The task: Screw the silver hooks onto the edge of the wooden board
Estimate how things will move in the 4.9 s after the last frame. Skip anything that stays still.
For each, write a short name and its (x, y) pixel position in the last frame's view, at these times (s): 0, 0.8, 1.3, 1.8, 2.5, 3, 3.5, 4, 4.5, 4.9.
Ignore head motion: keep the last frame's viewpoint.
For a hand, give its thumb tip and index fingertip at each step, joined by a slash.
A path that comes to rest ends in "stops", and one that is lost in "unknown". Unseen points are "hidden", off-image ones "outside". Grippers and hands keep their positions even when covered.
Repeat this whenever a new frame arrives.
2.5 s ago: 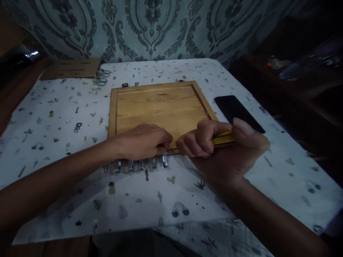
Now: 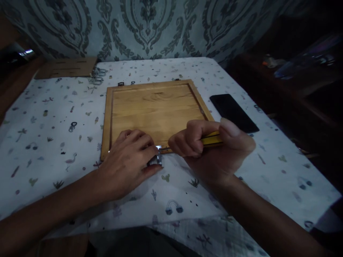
yellow and black screwdriver: (207, 141) (208, 137) (207, 138) (209, 138) (211, 141) (208, 140) (203, 139) stops
left hand: (162, 163)/(157, 155) (93, 102)/(97, 101) (90, 92)/(87, 87) (90, 92)/(86, 87) (95, 91)/(92, 89) (126, 117)/(124, 120) (153, 143)/(152, 148) (152, 144)/(152, 148) (156, 145)/(148, 150) (157, 145)/(149, 148)
right hand: (240, 103)/(208, 153) (233, 108)/(207, 149) (226, 111)/(204, 151) (231, 112)/(204, 151) (228, 113)/(208, 154) (224, 113)/(207, 154) (218, 110)/(205, 152) (214, 114)/(202, 153) stops

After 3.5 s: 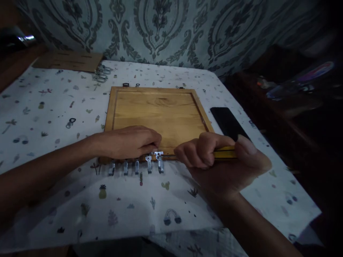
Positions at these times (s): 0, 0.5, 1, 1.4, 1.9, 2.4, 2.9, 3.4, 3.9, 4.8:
left hand: (156, 149)/(155, 153) (156, 149)/(154, 154) (159, 151)/(150, 155) (160, 151)/(152, 153) (159, 151)/(158, 155) (157, 149)/(152, 151) (160, 174)/(162, 155) (161, 175)/(160, 156) (156, 178)/(154, 154) (164, 171)/(155, 156)
right hand: (244, 128)/(218, 166) (239, 131)/(214, 166) (236, 131)/(215, 166) (238, 130)/(216, 166) (246, 137)/(217, 167) (258, 131)/(220, 167) (264, 129)/(221, 168) (273, 126)/(222, 169) (275, 126)/(223, 168) (270, 128)/(220, 168)

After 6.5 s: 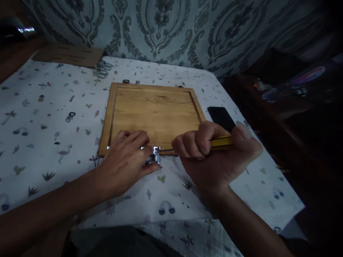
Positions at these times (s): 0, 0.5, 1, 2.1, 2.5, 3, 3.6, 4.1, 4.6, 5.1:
yellow and black screwdriver: (215, 143) (191, 133) (187, 136) (187, 141) (184, 138) (183, 140) (191, 144) (196, 140) (195, 139) (190, 139)
right hand: (245, 116)/(212, 155) (228, 114)/(188, 123) (204, 124)/(194, 124) (192, 143)/(191, 128) (192, 140)/(190, 114) (184, 141)/(189, 124) (191, 144)/(194, 134) (197, 135)/(200, 130) (197, 135)/(198, 129) (183, 136)/(197, 133)

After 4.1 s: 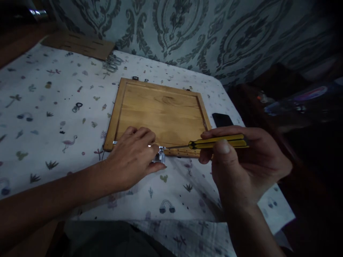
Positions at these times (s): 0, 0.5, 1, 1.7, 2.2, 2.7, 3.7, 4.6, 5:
yellow and black screwdriver: (211, 143) (210, 142) (207, 141) (199, 135) (198, 135) (195, 134) (194, 136) (192, 133) (198, 137)
right hand: (213, 139)/(216, 133) (214, 138)/(214, 132) (199, 138)/(214, 136) (193, 136)/(210, 126) (191, 135)/(208, 131) (197, 133)/(208, 121) (193, 137)/(203, 123) (197, 136)/(203, 111) (197, 134)/(213, 121)

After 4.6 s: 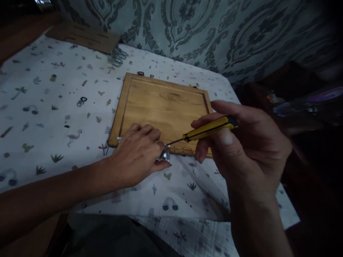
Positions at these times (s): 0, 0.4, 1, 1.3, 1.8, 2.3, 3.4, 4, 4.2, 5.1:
yellow and black screwdriver: (204, 131) (211, 135) (213, 140) (212, 139) (210, 137) (210, 143) (208, 145) (213, 139) (213, 139) (209, 135)
right hand: (210, 134)/(220, 107) (210, 132)/(231, 118) (218, 137)/(235, 125) (216, 137)/(235, 124) (222, 138)/(233, 111) (210, 145)/(231, 125) (196, 147)/(212, 132) (203, 138)/(227, 126) (203, 137)/(221, 127) (218, 131)/(218, 110)

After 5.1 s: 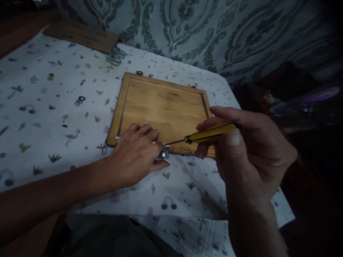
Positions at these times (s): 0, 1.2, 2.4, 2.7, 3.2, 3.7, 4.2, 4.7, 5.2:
yellow and black screwdriver: (207, 134) (204, 136) (211, 144) (211, 144) (205, 139) (206, 137) (203, 140) (208, 143) (208, 138)
right hand: (216, 130)/(216, 109) (215, 137)/(217, 114) (217, 140)/(228, 139) (209, 140)/(231, 130) (211, 135)/(222, 122) (220, 134)/(222, 115) (208, 142)/(213, 121) (206, 141)/(232, 133) (208, 136)/(237, 128)

